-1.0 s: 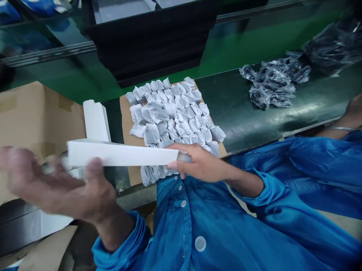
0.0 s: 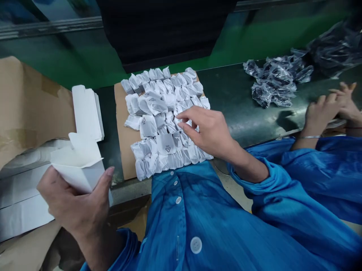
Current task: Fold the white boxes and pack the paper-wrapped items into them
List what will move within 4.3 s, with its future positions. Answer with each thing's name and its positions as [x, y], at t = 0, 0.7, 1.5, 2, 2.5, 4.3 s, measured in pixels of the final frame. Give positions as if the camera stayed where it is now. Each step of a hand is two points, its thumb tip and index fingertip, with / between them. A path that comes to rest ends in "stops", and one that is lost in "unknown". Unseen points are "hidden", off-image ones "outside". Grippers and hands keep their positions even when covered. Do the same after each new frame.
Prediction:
long white paper box: [80, 170] [128, 142] [127, 142] [243, 102] [262, 91] hidden
long white paper box: hidden hidden hidden [80, 105] [152, 81] [147, 145]
left hand: [112, 167]/[75, 157] [144, 150]/[122, 128] [155, 142]/[129, 115] [102, 119]/[91, 124] unknown

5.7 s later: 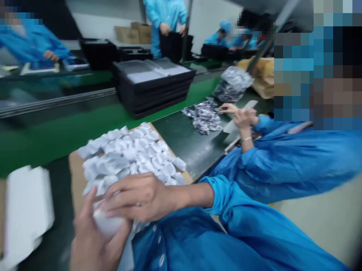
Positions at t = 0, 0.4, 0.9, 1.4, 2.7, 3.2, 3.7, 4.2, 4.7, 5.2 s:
long white paper box: [112, 224] [112, 222] [108, 227] [72, 233] [111, 212] [109, 209] [107, 207] [131, 211] [117, 214] [98, 222]
small paper-wrapped item: [179, 163] [179, 163] [179, 163] [179, 163] [179, 163] [179, 161] [173, 152] [137, 192] [121, 188] hidden
left hand: [131, 209]/[93, 183] [125, 210]/[89, 185] [130, 218]/[80, 203] [13, 240]/outside [123, 215]/[84, 197] unknown
right hand: [104, 219]/[104, 213] [112, 219]/[100, 212] [115, 229]/[103, 190] [126, 248]/[112, 206] [118, 219]/[116, 200] [175, 165]/[175, 154] [179, 150]/[174, 143] [141, 194]/[128, 195] [122, 199]/[115, 186] [121, 194]/[110, 168]

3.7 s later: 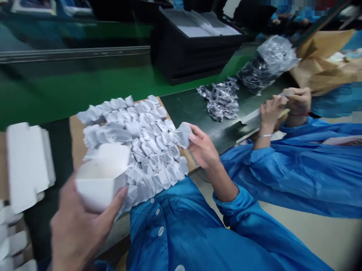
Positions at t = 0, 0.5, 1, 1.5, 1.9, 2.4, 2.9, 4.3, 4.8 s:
long white paper box: [103, 183] [129, 190] [114, 191] [93, 195] [102, 179] [193, 115] [187, 138] hidden hidden
long white paper box: hidden hidden hidden hidden hidden hidden [17, 157] [129, 140] [80, 199]
small paper-wrapped item: [182, 135] [133, 177] [111, 170] hidden hidden hidden hidden hidden hidden
left hand: [125, 185]/[93, 162] [129, 192]/[113, 165] [114, 192]/[98, 171] [117, 180]/[98, 159] [114, 165]/[106, 138] [58, 153]/[11, 144] [20, 172]/[23, 166] [53, 227]/[21, 188] [111, 185]/[59, 159]
right hand: [191, 135]/[185, 125] [142, 178]/[126, 176] [119, 180]/[111, 164] [118, 173]/[106, 142] [126, 151]/[122, 124] [196, 97]/[191, 76] [165, 121]/[159, 109] [146, 162]/[133, 140] [100, 210]/[61, 177]

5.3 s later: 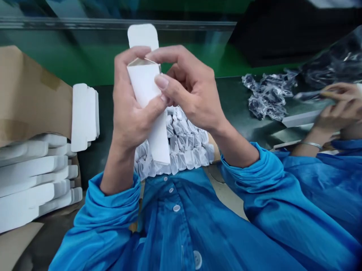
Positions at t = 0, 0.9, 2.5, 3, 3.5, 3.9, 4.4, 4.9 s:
long white paper box: [150, 102] [161, 175] [153, 178] [147, 170] [157, 185] [170, 179] [173, 170] [149, 188]
small paper-wrapped item: hidden hidden [210, 148] [210, 148] [208, 149] [215, 143] [236, 152] [197, 170]
left hand: [169, 82]/[147, 51] [173, 169]/[168, 153] [162, 171]/[141, 134] [163, 187]/[146, 140] [173, 189]/[162, 166] [187, 183]/[172, 154] [179, 178]/[184, 164] [177, 181]/[189, 183]
right hand: [154, 72]/[148, 60] [163, 138]/[162, 148] [150, 175]/[135, 158] [176, 181]/[172, 171] [207, 159]/[205, 142] [216, 149]/[209, 132] [250, 158]/[264, 132] [195, 179]/[194, 163]

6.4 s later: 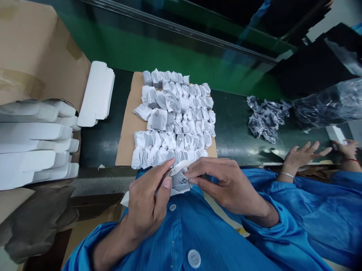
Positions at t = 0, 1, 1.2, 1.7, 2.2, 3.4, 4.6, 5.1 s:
long white paper box: [158, 188] [253, 136] [240, 135] [240, 135] [240, 135] hidden hidden hidden
long white paper box: hidden [96, 86] [97, 88] [195, 126] [193, 155] [180, 170] [168, 147] [184, 163]
left hand: [169, 176]/[174, 160] [109, 97]/[100, 93] [110, 98]/[105, 98] [186, 163]/[174, 126] [174, 155]/[173, 145] [192, 170]/[187, 150] [182, 158]/[159, 124] [185, 166]/[183, 143]
right hand: [192, 179]/[184, 181] [260, 118]/[259, 122] [247, 112]/[247, 109] [200, 134]/[193, 131] [196, 164]/[197, 139] [212, 147]/[200, 138] [199, 146]/[187, 128] [199, 143]/[193, 129]

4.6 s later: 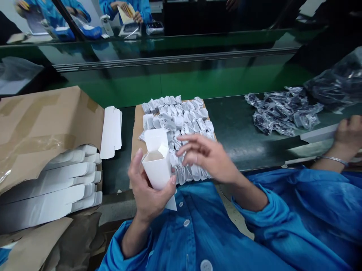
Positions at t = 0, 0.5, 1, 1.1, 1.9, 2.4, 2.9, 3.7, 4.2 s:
long white paper box: [158, 169] [170, 180] [171, 175] [171, 175] [172, 179] [150, 179] [170, 197] [181, 196] [181, 191]
small paper-wrapped item: hidden hidden hidden hidden hidden [212, 166] [212, 166] [224, 167] [230, 165]
left hand: [176, 175]/[145, 152] [180, 183]/[167, 164] [183, 178]/[153, 151] [183, 177]/[156, 149] [182, 181]/[158, 150] [176, 184]/[148, 157] [174, 206]/[181, 185] [183, 206]/[183, 186] [178, 203]/[192, 204]
right hand: [180, 163]/[172, 148] [173, 163]/[170, 150] [170, 164]/[168, 156] [171, 163]/[170, 159] [174, 169]/[172, 168] [167, 201]/[164, 166] [202, 188]/[196, 179] [229, 170]/[221, 163] [228, 168]/[229, 161]

